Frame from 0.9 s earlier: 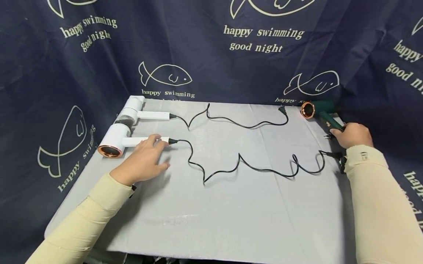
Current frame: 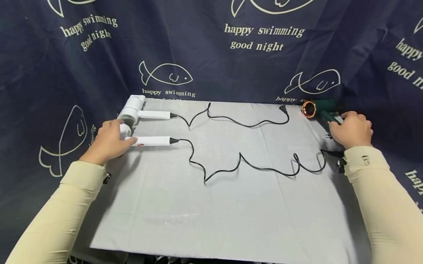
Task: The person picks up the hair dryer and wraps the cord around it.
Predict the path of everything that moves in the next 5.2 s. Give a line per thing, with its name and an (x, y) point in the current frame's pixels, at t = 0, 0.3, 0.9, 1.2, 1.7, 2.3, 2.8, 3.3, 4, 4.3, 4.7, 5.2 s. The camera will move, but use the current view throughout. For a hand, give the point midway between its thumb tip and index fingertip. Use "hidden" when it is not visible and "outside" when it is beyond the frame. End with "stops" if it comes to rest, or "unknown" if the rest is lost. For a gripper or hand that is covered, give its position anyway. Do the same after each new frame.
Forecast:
white hair dryer with black nozzle and cord: (129, 139) (129, 140) (128, 140) (128, 141) (137, 132) (161, 111) (177, 94) (183, 92) (184, 95) (183, 98) (182, 103) (187, 112)
left hand: (131, 130) (123, 134) (121, 139) (119, 137) (132, 128) (154, 103) (166, 84) (168, 81) (168, 83) (167, 83) (168, 85) (174, 91)
right hand: (345, 118) (332, 119) (320, 128) (314, 131) (299, 129) (284, 111) (272, 98) (265, 99) (236, 129) (236, 140) (247, 130) (263, 121)

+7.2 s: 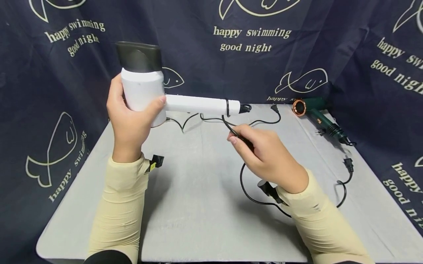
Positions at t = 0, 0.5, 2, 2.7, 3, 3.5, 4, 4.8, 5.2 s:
white hair dryer with black nozzle and cord: (166, 101) (178, 111) (168, 107) (170, 104) (172, 105) (180, 111) (183, 117) (177, 116) (166, 105)
left hand: (153, 83) (170, 90) (155, 84) (157, 83) (161, 84) (170, 90) (174, 93) (163, 92) (150, 84)
right hand: (235, 141) (248, 133) (233, 147) (236, 153) (239, 154) (250, 137) (255, 131) (250, 133) (236, 136)

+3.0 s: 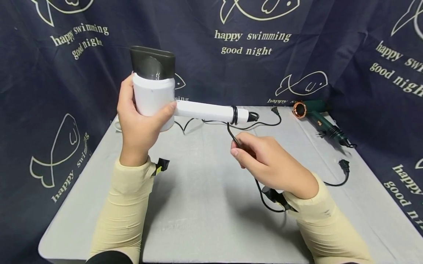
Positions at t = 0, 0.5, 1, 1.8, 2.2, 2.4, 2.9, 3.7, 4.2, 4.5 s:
white hair dryer with black nozzle and cord: (174, 106) (182, 112) (185, 118) (179, 117) (169, 106) (167, 103) (162, 99) (181, 113) (186, 120) (185, 122)
left hand: (164, 86) (173, 92) (176, 94) (166, 94) (154, 87) (153, 84) (146, 80) (171, 92) (181, 99) (177, 100)
right hand: (240, 154) (250, 138) (256, 132) (250, 134) (237, 137) (234, 138) (227, 149) (247, 138) (254, 130) (252, 131)

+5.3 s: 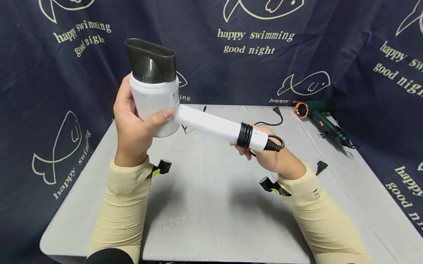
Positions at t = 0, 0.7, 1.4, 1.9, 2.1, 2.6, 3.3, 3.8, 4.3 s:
white hair dryer with black nozzle and cord: (179, 114) (163, 99) (171, 101) (182, 109) (185, 113) (189, 118) (185, 122) (177, 113) (164, 98)
left hand: (165, 89) (147, 79) (158, 81) (173, 88) (177, 91) (180, 94) (172, 99) (162, 87) (146, 77)
right hand: (242, 141) (224, 156) (235, 149) (251, 137) (256, 132) (259, 123) (249, 138) (235, 145) (228, 148)

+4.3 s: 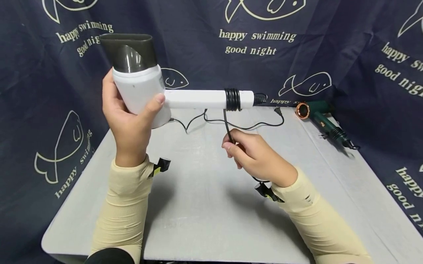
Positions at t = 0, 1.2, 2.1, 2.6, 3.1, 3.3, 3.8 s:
white hair dryer with black nozzle and cord: (166, 98) (186, 110) (192, 122) (191, 123) (178, 106) (173, 101) (179, 103)
left hand: (149, 77) (177, 88) (182, 99) (178, 98) (163, 82) (157, 79) (166, 83)
right hand: (229, 148) (253, 136) (259, 135) (254, 136) (235, 142) (228, 149) (237, 150)

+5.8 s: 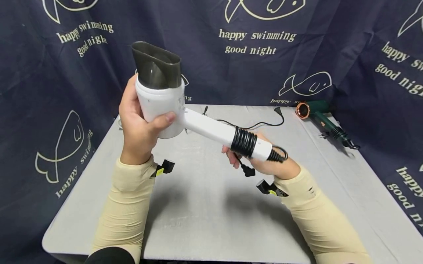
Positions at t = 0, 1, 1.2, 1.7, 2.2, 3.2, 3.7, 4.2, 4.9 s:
white hair dryer with black nozzle and cord: (184, 117) (174, 102) (180, 106) (190, 118) (190, 122) (189, 111) (193, 108) (196, 117) (230, 94)
left hand: (168, 90) (161, 80) (170, 84) (183, 95) (181, 98) (176, 88) (181, 89) (185, 97) (190, 98)
right hand: (233, 150) (234, 153) (243, 148) (253, 133) (248, 132) (229, 148) (232, 141) (234, 130) (251, 116)

